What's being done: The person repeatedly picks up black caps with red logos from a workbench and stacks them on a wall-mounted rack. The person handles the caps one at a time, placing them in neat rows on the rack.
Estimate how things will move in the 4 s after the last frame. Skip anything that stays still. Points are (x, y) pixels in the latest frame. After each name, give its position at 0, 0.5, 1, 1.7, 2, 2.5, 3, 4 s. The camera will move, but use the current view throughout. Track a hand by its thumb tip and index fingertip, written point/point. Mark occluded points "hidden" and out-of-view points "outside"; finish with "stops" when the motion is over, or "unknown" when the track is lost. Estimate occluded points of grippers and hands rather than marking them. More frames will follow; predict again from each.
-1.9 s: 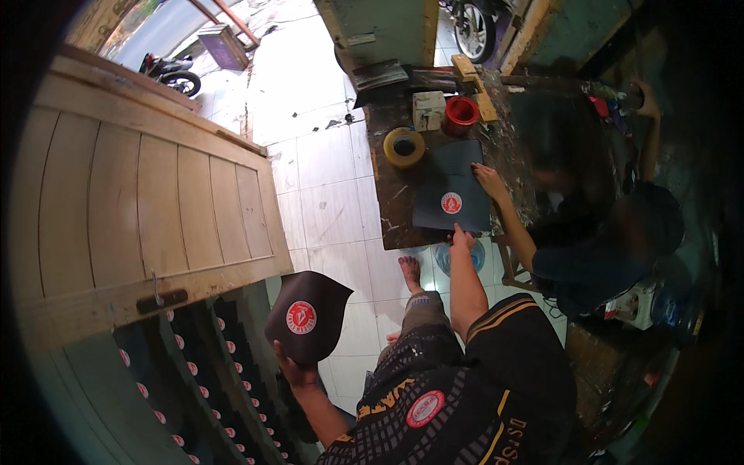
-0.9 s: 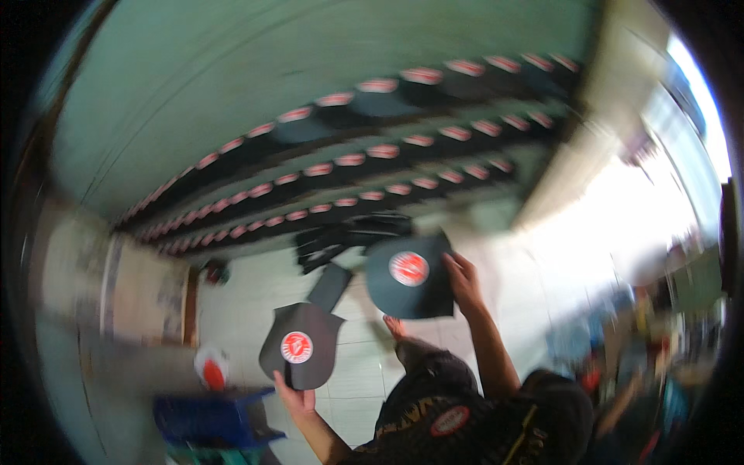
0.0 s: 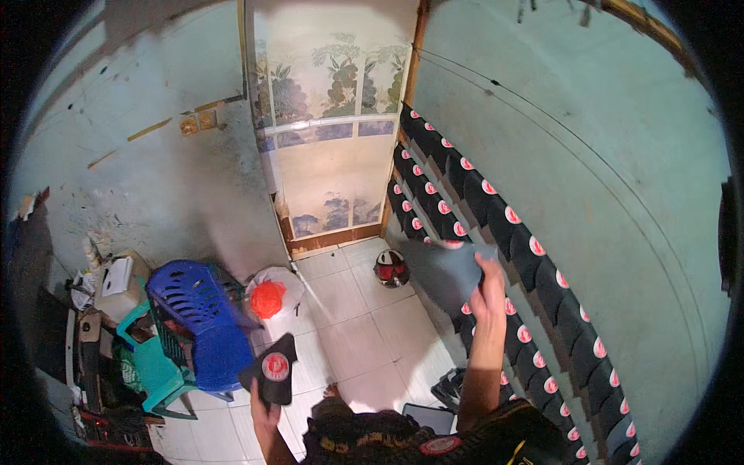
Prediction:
blue-grey cap panel with red logo: (448, 267) (443, 59) (442, 42) (428, 64) stops
dark grey cap panel with red logo: (272, 370) (308, 207) (348, 172) (372, 158) (369, 150) (376, 141) (409, 111) (467, 86)
left hand: (252, 381)/(262, 370) (291, 207)/(297, 206) (337, 165)/(340, 167) (356, 148)/(364, 147) (357, 134)/(366, 140) (357, 123)/(365, 132) (391, 71)/(395, 77) (430, 43)/(428, 40)
right hand: (483, 258)/(477, 253) (469, 59)/(461, 57) (458, 41)/(455, 41) (445, 61)/(443, 66) (443, 60)/(442, 67) (401, 123)/(401, 135) (418, 91)/(423, 93) (460, 65)/(464, 72)

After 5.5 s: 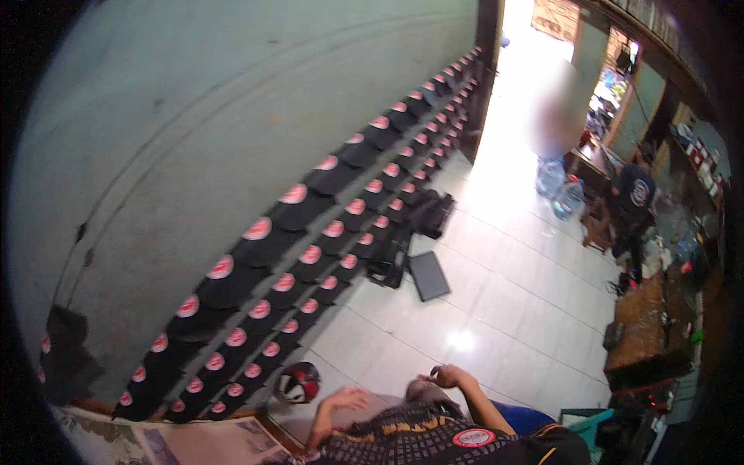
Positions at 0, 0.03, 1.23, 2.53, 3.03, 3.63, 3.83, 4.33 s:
black cap panel with red logo: hidden hidden (582, 157) (582, 157) (582, 156) (580, 162) (588, 144) (573, 111)
left hand: (361, 392)/(364, 393) (364, 387)/(368, 389) (532, 197)/(530, 202) (537, 149)/(536, 153) (537, 144)/(536, 147) (531, 128)/(530, 132) (542, 131)/(541, 136) (564, 108)/(571, 113)
right hand: (422, 379)/(431, 373) (437, 375)/(445, 370) (560, 286)/(556, 287) (568, 171)/(565, 173) (578, 165)/(574, 166) (587, 170)/(586, 173) (594, 149)/(594, 152) (581, 120)/(580, 121)

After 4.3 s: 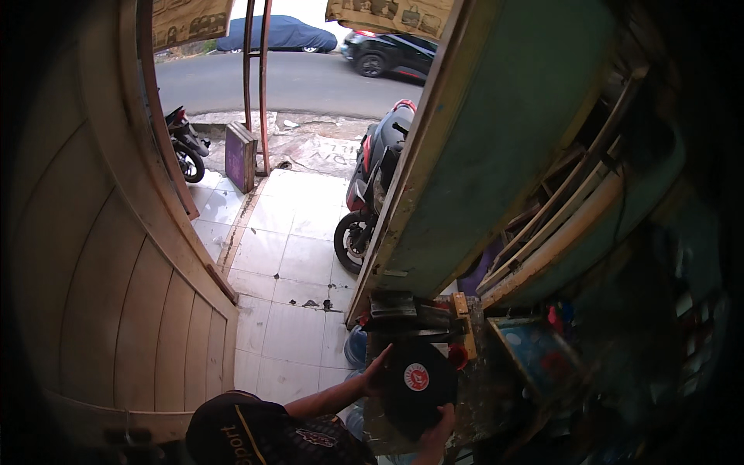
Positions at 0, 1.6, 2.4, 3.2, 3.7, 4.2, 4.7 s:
black cap panel with red logo: (416, 384) (424, 451) (409, 462) (336, 454) (345, 433) outside outside
black cap panel with red logo: hidden hidden (483, 435) (445, 398) (441, 413) outside hidden
left hand: (387, 348)/(410, 358) (377, 430)/(391, 426) (366, 453)/(367, 436) (280, 448)/(291, 438) (306, 420)/(314, 416) (327, 453)/(335, 447) outside
right hand: (444, 407)/(441, 405) (480, 460)/(478, 458) outside (440, 414)/(434, 418) (439, 429)/(434, 430) outside unknown

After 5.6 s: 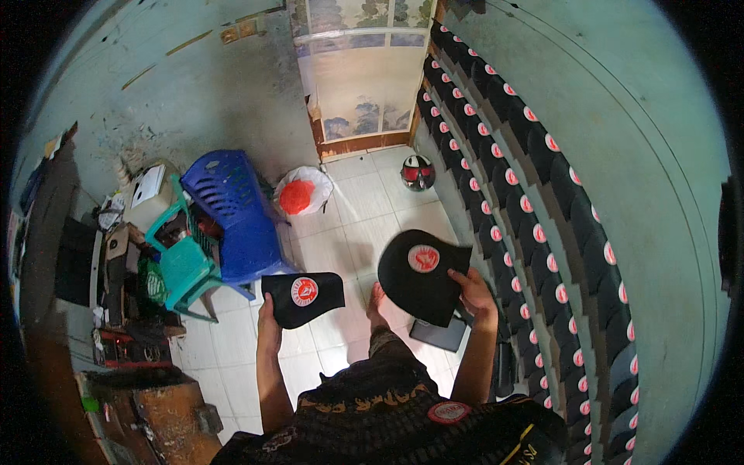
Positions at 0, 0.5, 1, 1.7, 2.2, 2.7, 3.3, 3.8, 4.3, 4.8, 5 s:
black cap panel with red logo: (302, 296) (344, 156) (351, 96) (377, 79) (391, 80) (390, 80) (424, 54) outside (530, 17) (523, 36) (527, 36)
black cap panel with red logo: (423, 272) (455, 110) outside outside stops
left hand: (265, 296)/(281, 292) (314, 133)/(327, 136) (334, 73)/(344, 78) (363, 52)/(372, 59) (377, 53)/(385, 62) (377, 54)/(384, 62) (411, 25)/(418, 32) outside outside outside outside
right hand: (453, 273)/(447, 267) (470, 108)/(477, 117) outside (503, 4)/(499, 5) (508, 9)/(506, 15) (506, 13)/(507, 16) (450, 44)/(449, 48) outside (543, 8)/(547, 15) (542, 29)/(540, 34) (542, 27)/(542, 33)

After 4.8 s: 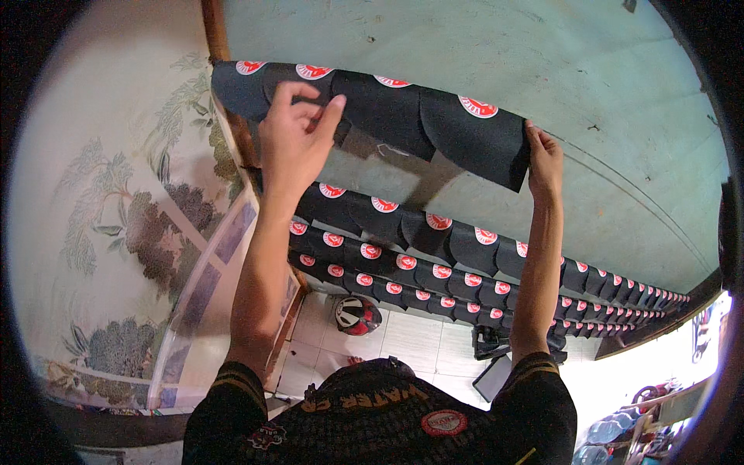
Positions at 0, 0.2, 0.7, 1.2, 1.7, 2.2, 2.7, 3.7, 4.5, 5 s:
grey cap panel with red logo: hidden hidden hidden hidden (641, 446) (641, 446) (642, 445) (654, 422) (641, 437) (643, 434)
left hand: (341, 102)/(315, 97) (294, 150)/(271, 147) (349, 328)/(344, 335) (452, 392)/(444, 390) (569, 373)/(564, 375) (601, 418)/(597, 419) (611, 380)/(606, 383) (655, 418)/(649, 424) (636, 437)/(636, 438) (647, 442)/(643, 445)
right hand: (531, 127)/(520, 130) (527, 118)/(516, 123) (515, 247)/(504, 246) (538, 412)/(534, 413) (605, 443)/(600, 442) (604, 452)/(601, 451) (637, 444)/(636, 442) (646, 432)/(646, 431) (646, 439)/(640, 439) (642, 433)/(638, 436)

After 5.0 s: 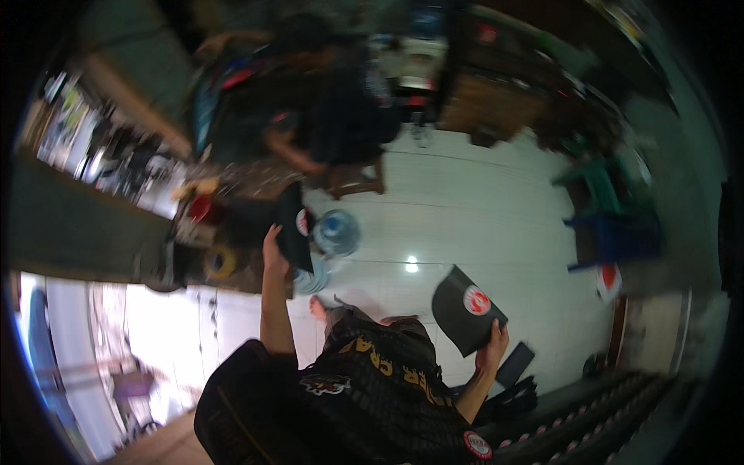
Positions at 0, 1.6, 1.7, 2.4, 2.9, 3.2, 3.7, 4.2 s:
grey cap panel with red logo: (470, 309) (683, 398) hidden hidden (674, 413) (676, 409) (673, 414) (671, 415)
black cap panel with red logo: (295, 226) (628, 272) (627, 274) (647, 296) (648, 301) (648, 313) (651, 325) (664, 346)
left hand: (275, 231)/(277, 224) (649, 268)/(649, 272) (649, 268)/(648, 272) (663, 289)/(661, 293) (664, 297)/(662, 301) (664, 306)/(662, 311) (667, 319)/(665, 324) (678, 334)/(676, 341)

